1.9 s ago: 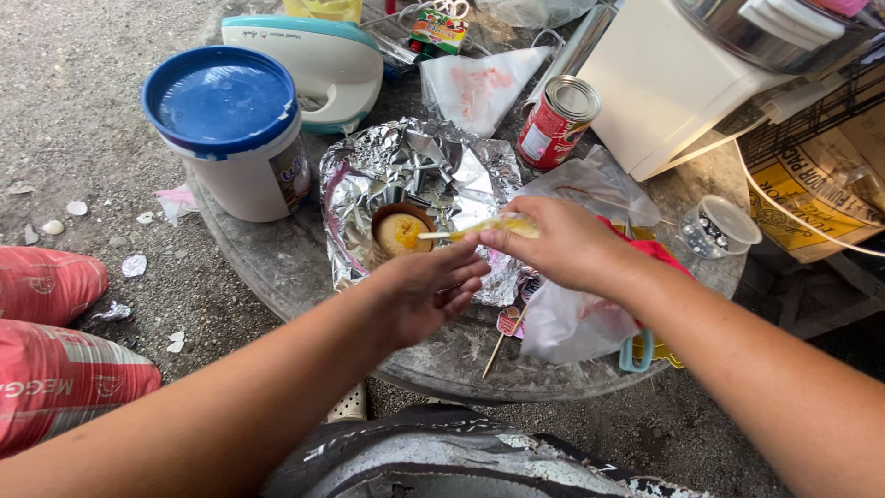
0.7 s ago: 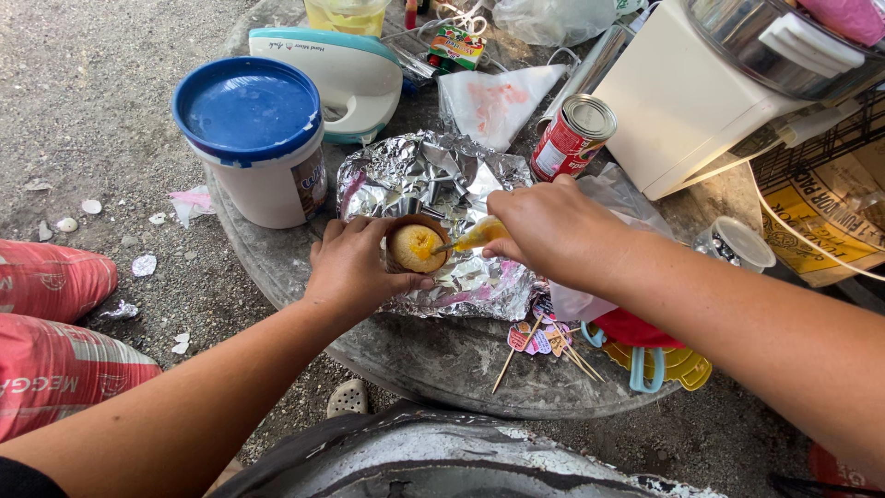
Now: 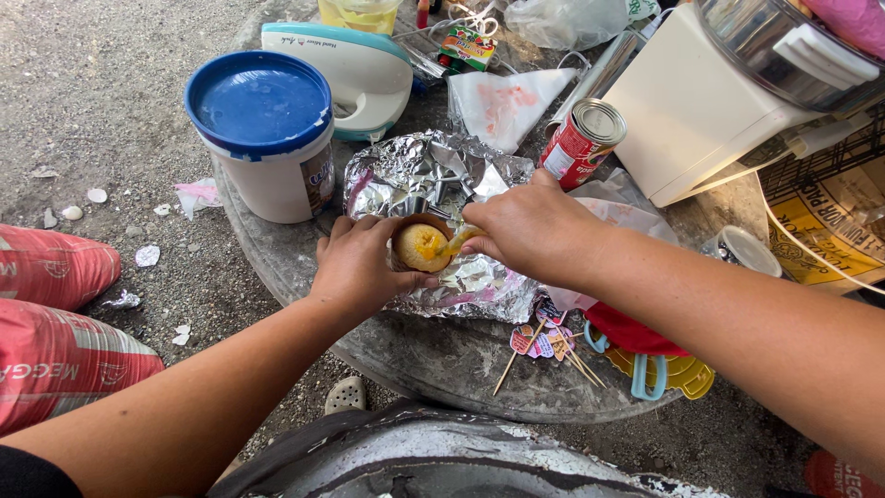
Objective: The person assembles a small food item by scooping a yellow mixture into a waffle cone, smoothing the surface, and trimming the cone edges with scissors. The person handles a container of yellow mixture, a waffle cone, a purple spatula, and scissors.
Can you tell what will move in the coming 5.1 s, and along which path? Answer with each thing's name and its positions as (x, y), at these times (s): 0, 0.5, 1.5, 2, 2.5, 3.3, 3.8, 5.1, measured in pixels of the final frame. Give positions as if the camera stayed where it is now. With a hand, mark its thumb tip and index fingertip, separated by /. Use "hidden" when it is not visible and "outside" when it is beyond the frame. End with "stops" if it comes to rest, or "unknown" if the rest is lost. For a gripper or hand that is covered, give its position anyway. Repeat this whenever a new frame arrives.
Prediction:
cupcake in brown waffle-pattern cup: (422, 246) (420, 247) (424, 251) (425, 250) (426, 250) (444, 255) (446, 257) (436, 260)
piping bag with yellow filling: (469, 234) (453, 237) (452, 244) (452, 247) (455, 246) (489, 243) (508, 239) (514, 211)
left hand: (434, 292)/(405, 229) (433, 293)/(407, 228) (435, 297)/(414, 230) (436, 297)/(415, 229) (436, 297)/(415, 229) (443, 298)/(421, 237) (445, 299)/(426, 232) (440, 306)/(416, 234)
right hand: (465, 253)/(485, 235) (452, 252)/(464, 235) (456, 260)/(470, 244) (460, 257)/(459, 244) (459, 255)/(458, 244) (483, 256)/(499, 246) (510, 245)/(522, 239) (501, 227)/(506, 210)

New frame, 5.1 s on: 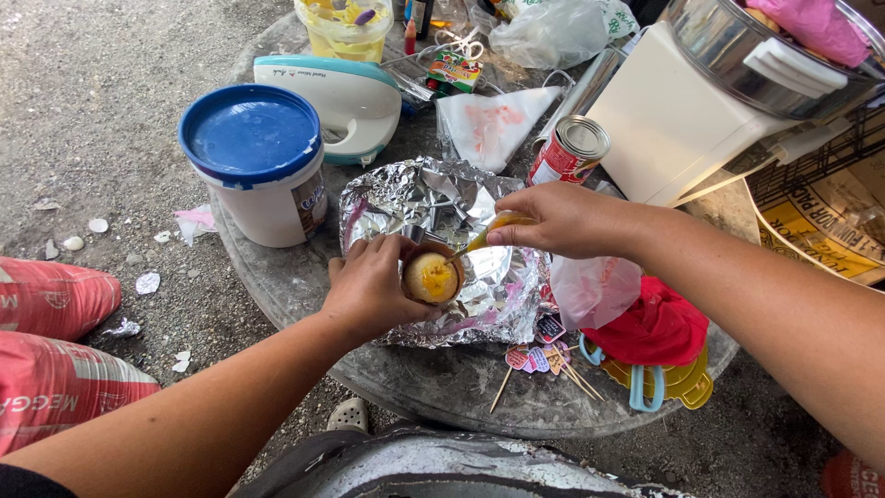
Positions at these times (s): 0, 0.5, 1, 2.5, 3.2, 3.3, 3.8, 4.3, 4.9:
cupcake in brown waffle-pattern cup: (431, 277) (425, 277) (425, 275) (459, 269) stops
piping bag with yellow filling: (505, 224) (463, 229) (454, 240) (529, 238) (557, 226) (553, 226) (550, 245) (533, 244) (527, 243)
left hand: (437, 322)/(410, 251) (430, 322)/(406, 251) (428, 321)/(406, 248) (459, 314)/(439, 250) (444, 322)/(429, 242) stops
right hand: (493, 241)/(497, 223) (457, 246)/(459, 227) (449, 258)/(448, 236) (508, 257)/(520, 246) (529, 250)/(550, 232) (527, 246)/(545, 225) (520, 261)/(536, 240) (507, 261)/(520, 239) (503, 262)/(516, 241)

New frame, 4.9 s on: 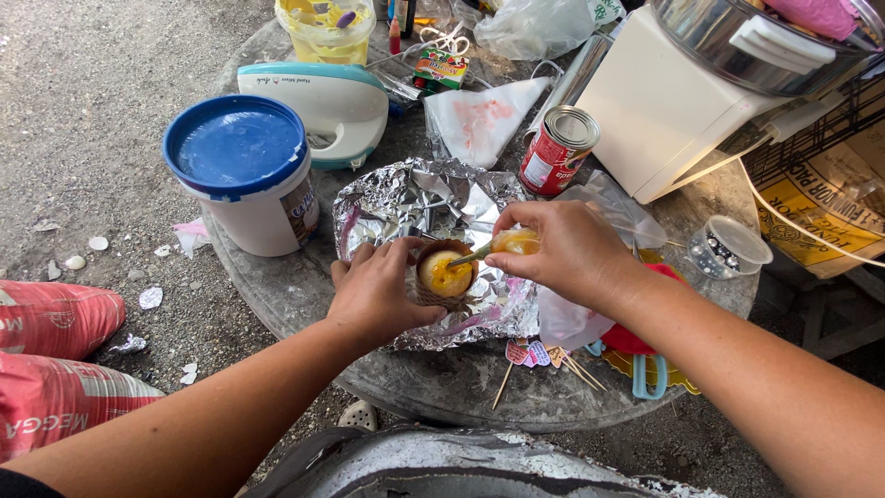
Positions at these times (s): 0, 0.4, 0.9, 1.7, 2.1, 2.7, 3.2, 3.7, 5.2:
piping bag with yellow filling: (514, 242) (524, 234) (519, 232) (499, 213) (464, 228) (453, 244) (450, 249) (452, 251) (466, 235)
right hand: (490, 263)/(504, 241) (500, 255)/(513, 233) (493, 253)/(506, 232) (480, 244)/(490, 212) (457, 255)/(462, 227) (455, 258)/(471, 238) (454, 255)/(466, 249) (455, 258)/(465, 252) (455, 249)/(465, 256)

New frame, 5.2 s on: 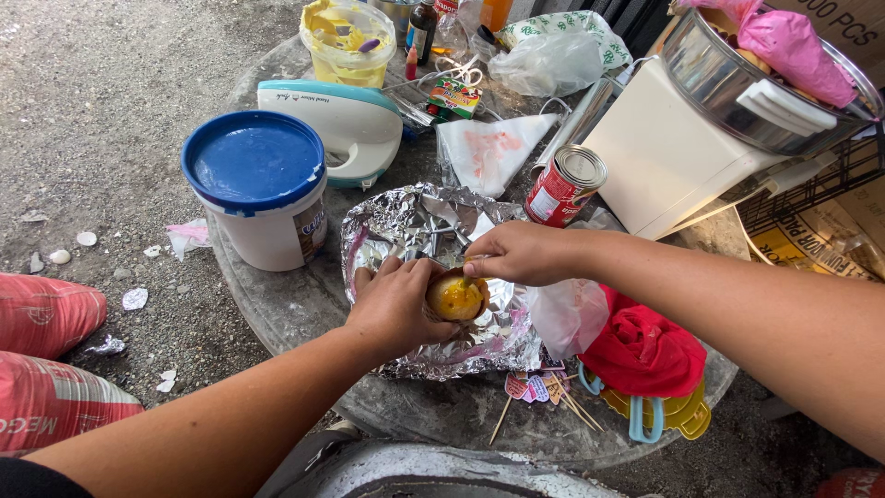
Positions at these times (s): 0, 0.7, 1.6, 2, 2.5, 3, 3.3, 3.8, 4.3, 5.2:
cupcake in brown waffle-pattern cup: (456, 297) (457, 300) (453, 314) (456, 312) (457, 315) (455, 313) (453, 313) (454, 312) (453, 313) (462, 309)
piping bag with yellow filling: (477, 260) (502, 250) (520, 289) (504, 301) (504, 295) (507, 315) (508, 276) (467, 262) (449, 295) (472, 272)
left hand: (455, 343)/(438, 279) (457, 342)/(437, 278) (449, 361)/(444, 289) (461, 360)/(443, 290) (459, 360)/(440, 290) (459, 363)/(438, 289) (457, 364)/(437, 290) (454, 361)/(436, 285) (451, 359)/(435, 285) (446, 330)/(428, 270)
right hand: (467, 274)/(474, 281) (496, 248)/(498, 263) (519, 293)/(541, 303) (509, 312)/(522, 316) (511, 307)/(521, 309) (513, 326)/(524, 324) (509, 269)/(531, 292) (461, 257)/(473, 268) (442, 296)/(447, 288) (486, 275)/(496, 271)

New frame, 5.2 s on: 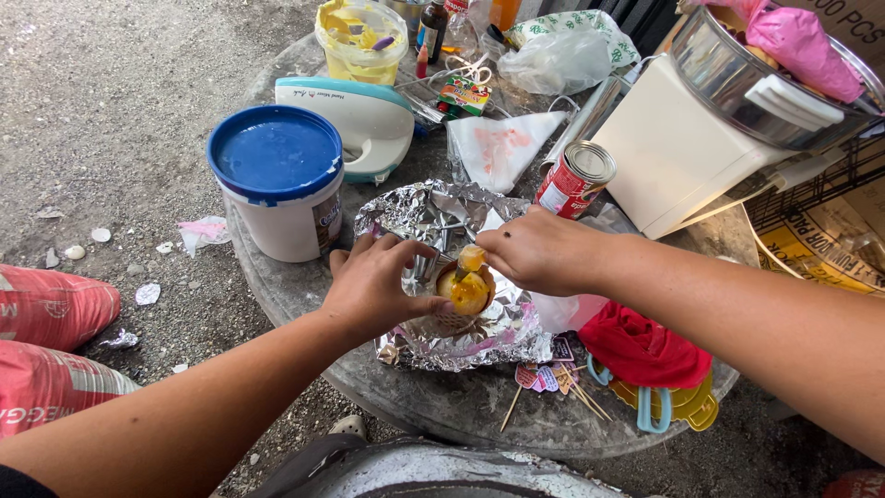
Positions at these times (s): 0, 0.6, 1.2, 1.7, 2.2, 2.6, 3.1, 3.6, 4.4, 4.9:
cupcake in brown waffle-pattern cup: (462, 295) (465, 289) (464, 288) (464, 288) (464, 288) (464, 288) (464, 288) (464, 288) (474, 281) (471, 282)
left hand: (446, 314)/(429, 257) (443, 294)/(445, 260) (458, 259)/(457, 246) (460, 259)/(456, 244) (460, 261)/(457, 245) (461, 261)/(458, 248) (459, 256)/(456, 243) (463, 257)/(458, 246) (471, 321)/(463, 245) (479, 317)/(462, 262)
right hand: (485, 261)/(495, 258) (470, 266)/(488, 248) (467, 257)/(473, 257) (468, 259)/(475, 256) (468, 260)/(470, 258) (468, 260)/(468, 254) (472, 273)/(484, 247) (467, 263)/(468, 256) (476, 257)/(494, 257) (479, 251)/(502, 257)

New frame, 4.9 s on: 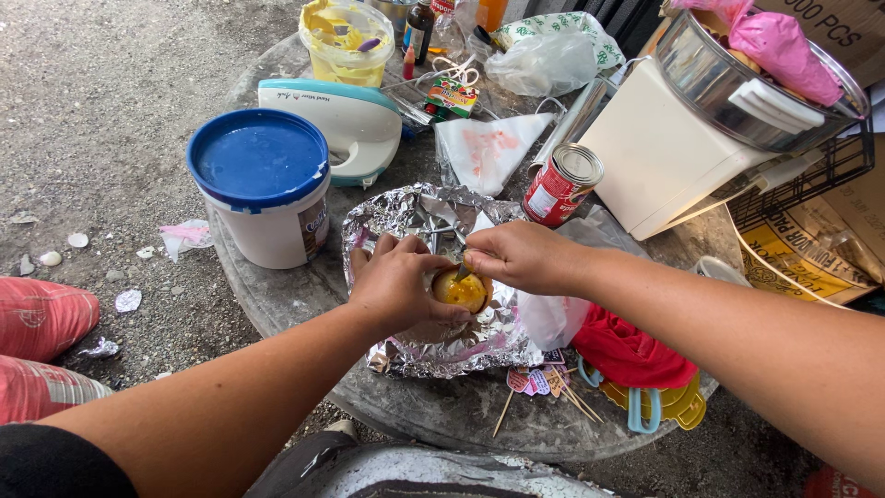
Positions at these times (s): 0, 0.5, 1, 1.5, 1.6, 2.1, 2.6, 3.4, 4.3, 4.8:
piping bag with yellow filling: (466, 267) (467, 258) (463, 271) (465, 270) (468, 268) (479, 260) (492, 249) (498, 240) (471, 257) (487, 248)
right hand: (466, 262)/(491, 267) (464, 272)/(473, 258) (461, 265)/(482, 263) (466, 265)/(482, 266) (467, 264)/(487, 266) (480, 251)/(502, 257) (495, 237)/(516, 246) (500, 227)/(518, 239) (469, 249)/(489, 255) (488, 274)/(481, 238)

